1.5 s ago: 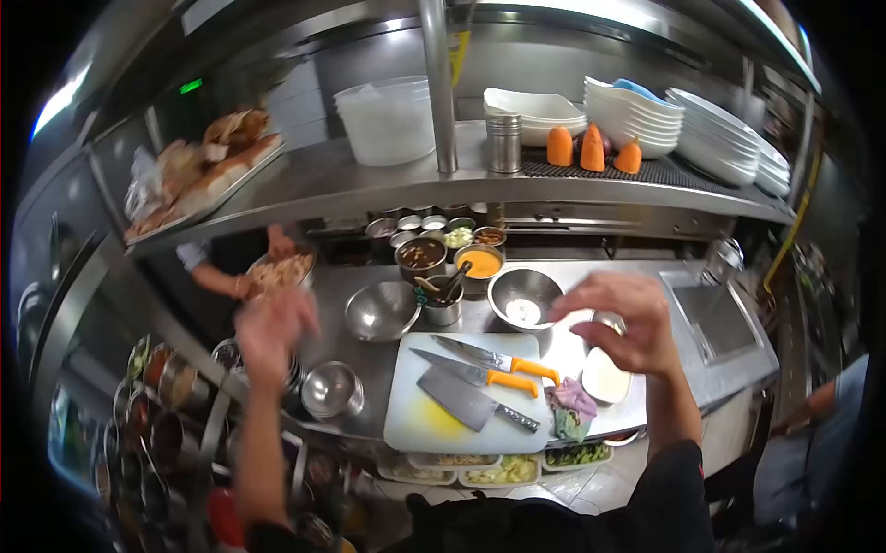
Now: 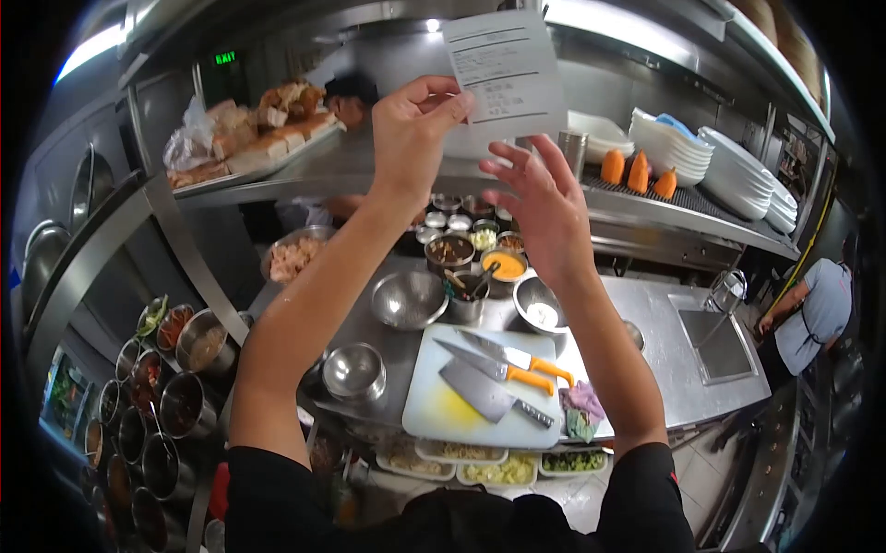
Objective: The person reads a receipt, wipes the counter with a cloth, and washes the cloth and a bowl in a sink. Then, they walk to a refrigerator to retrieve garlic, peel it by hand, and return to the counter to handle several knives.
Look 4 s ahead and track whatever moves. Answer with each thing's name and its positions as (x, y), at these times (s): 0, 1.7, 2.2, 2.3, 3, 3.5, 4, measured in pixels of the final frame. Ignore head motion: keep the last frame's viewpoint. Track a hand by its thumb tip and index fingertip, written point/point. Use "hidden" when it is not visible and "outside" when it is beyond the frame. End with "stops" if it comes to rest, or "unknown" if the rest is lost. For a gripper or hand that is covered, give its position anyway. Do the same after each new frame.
white paper receipt: (504, 80) (583, 211) (550, 220) (552, 220) (605, 242) (720, 50) (710, 48)
left hand: (472, 98)/(469, 90) (541, 201)/(583, 193) (510, 206)/(578, 197) (516, 207)/(577, 198) (398, 139)/(430, 144) (561, 170)/(577, 136) (680, 29)/(695, 15)
right hand: (535, 160)/(522, 135) (609, 274)/(608, 262) (583, 276)/(584, 264) (580, 279)/(582, 265) (636, 296)/(627, 300) (715, 81)/(702, 78) (701, 79)/(686, 83)

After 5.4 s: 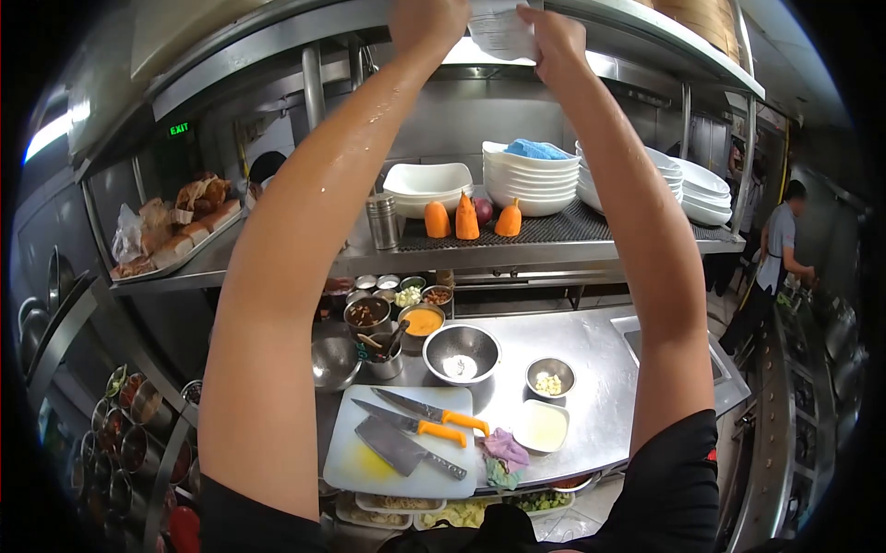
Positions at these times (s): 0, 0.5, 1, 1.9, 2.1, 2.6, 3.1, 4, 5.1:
long orange-handled knife: (411, 424) (411, 424) (411, 424) (411, 424) (411, 424) (411, 424) (402, 436) (416, 444) (466, 518)
orange-handled knife: (433, 413) (433, 413) (433, 413) (432, 412) (427, 408) (411, 419) stops
steel cleaver: (400, 449) (400, 449) (400, 449) (400, 449) (400, 449) (382, 447) (370, 439) (376, 444) (376, 444)

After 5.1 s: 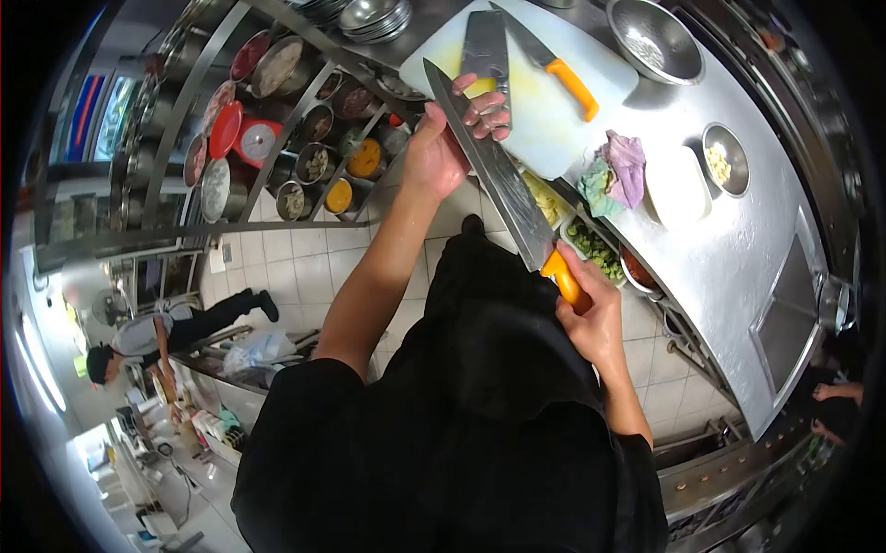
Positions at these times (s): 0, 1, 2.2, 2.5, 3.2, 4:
green cloth: (597, 187) (597, 187) (593, 171) (610, 234) (757, 212) (800, 266)
purple cloth: (624, 167) (626, 162) (625, 157) (626, 197) (759, 267) (741, 253)
long orange-handled knife: (512, 200) (407, 177) (477, 35) (479, 69) stops
left hand: (423, 104)/(470, 78) (408, 195)/(417, 184) (455, 49)/(464, 30) (581, 141)/(596, 127) (719, 300)/(726, 286) (808, 276)/(810, 257)
right hand: (569, 306)/(562, 246) (624, 203)/(632, 180) (602, 191)/(610, 167) (628, 255)/(635, 232) (755, 234)/(760, 219) (814, 291)/(816, 285)

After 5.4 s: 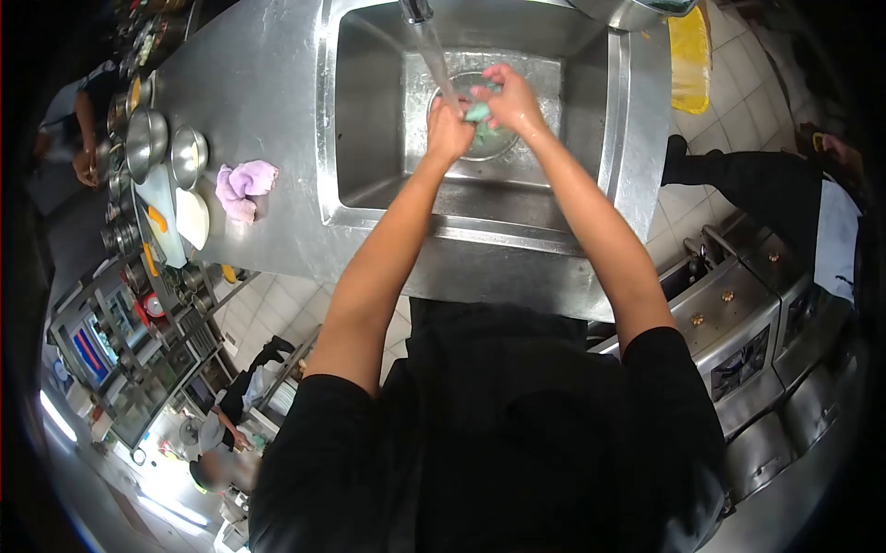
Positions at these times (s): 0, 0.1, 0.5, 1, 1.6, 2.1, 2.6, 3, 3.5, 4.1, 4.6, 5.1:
green cloth: (480, 113) (479, 102) (448, 124) (442, 127) (459, 138) (436, 126) (449, 135) (479, 102) (497, 122) (448, 111) hidden hidden
left hand: (475, 114)/(475, 111) (464, 113)/(466, 113) (444, 119)/(447, 119) (438, 138)/(441, 132) (453, 139)/(458, 132) (436, 130)/(443, 115) (446, 112)/(444, 115) (457, 95)/(462, 98) (506, 135)/(496, 145) (450, 82)/(443, 70) (494, 99)/(499, 97) (480, 100)/(482, 104)
right hand: (478, 91)/(489, 77) (488, 73)/(495, 63) (461, 98)/(448, 107) (450, 99)/(459, 99) (462, 103)/(472, 105) (438, 95)/(431, 116) (470, 93)/(453, 115) (476, 97)/(475, 90) (454, 190)/(463, 184) (465, 106)/(463, 102) (508, 111)/(512, 110) (442, 174)/(445, 166)

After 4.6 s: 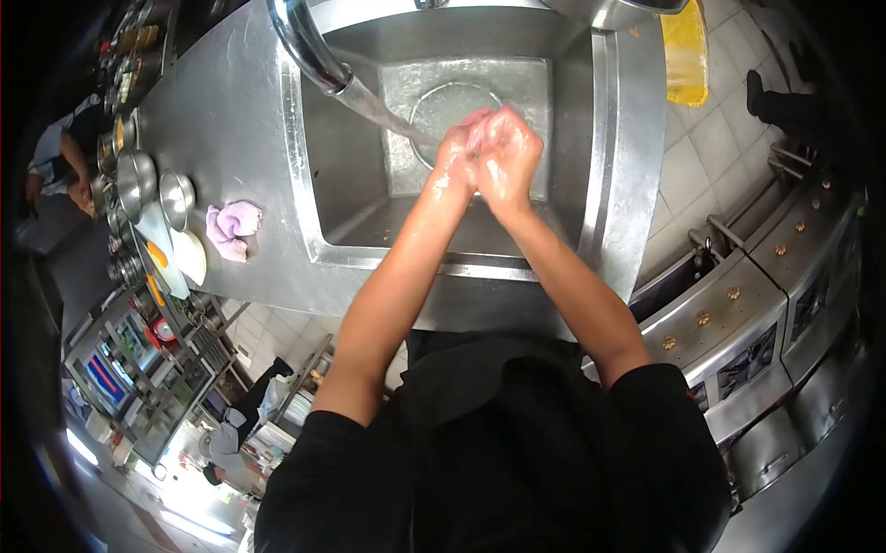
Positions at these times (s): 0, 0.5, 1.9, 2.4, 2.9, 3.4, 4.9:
green cloth: hidden hidden hidden hidden (444, 159) hidden (338, 221)
left hand: (471, 119)/(477, 116) (454, 125)/(457, 129) (495, 150)/(526, 136) (459, 116)/(464, 117) (434, 114)/(442, 106) (485, 117)/(488, 113) (290, 207)/(292, 194)
right hand: (480, 144)/(483, 145) (421, 208)/(424, 199) (436, 255)/(452, 243) (417, 186)/(422, 183) (440, 149)/(427, 148) (473, 173)/(476, 172) (404, 93)/(421, 75)

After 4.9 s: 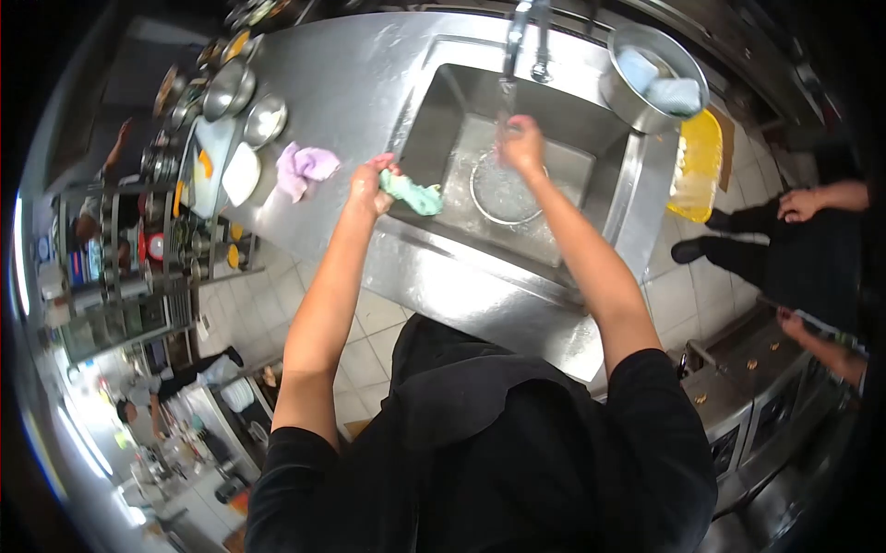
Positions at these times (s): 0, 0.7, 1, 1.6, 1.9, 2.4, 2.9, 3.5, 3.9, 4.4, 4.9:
green cloth: (411, 194) (423, 211) (456, 217) (301, 227) (235, 213) (246, 212) (195, 257) (185, 265) (182, 222) (173, 213) (175, 222)
left hand: (382, 164)/(389, 155) (400, 191)/(408, 184) (432, 236)/(445, 203) (275, 227)/(285, 211) (228, 214)/(231, 204) (237, 215)/(244, 204) (184, 258)/(187, 251) (179, 262)/(181, 258) (177, 219)/(179, 213) (166, 211)/(168, 204) (171, 220)/(172, 215)
right hand: (497, 129)/(510, 125) (490, 209)/(495, 186) (474, 208)/(473, 205) (329, 206)/(337, 206) (257, 209)/(245, 185) (244, 203)/(250, 197) (224, 250)/(221, 230) (218, 213)/(218, 189) (227, 215)/(220, 206) (217, 206)/(215, 199) (223, 209)/(224, 206)

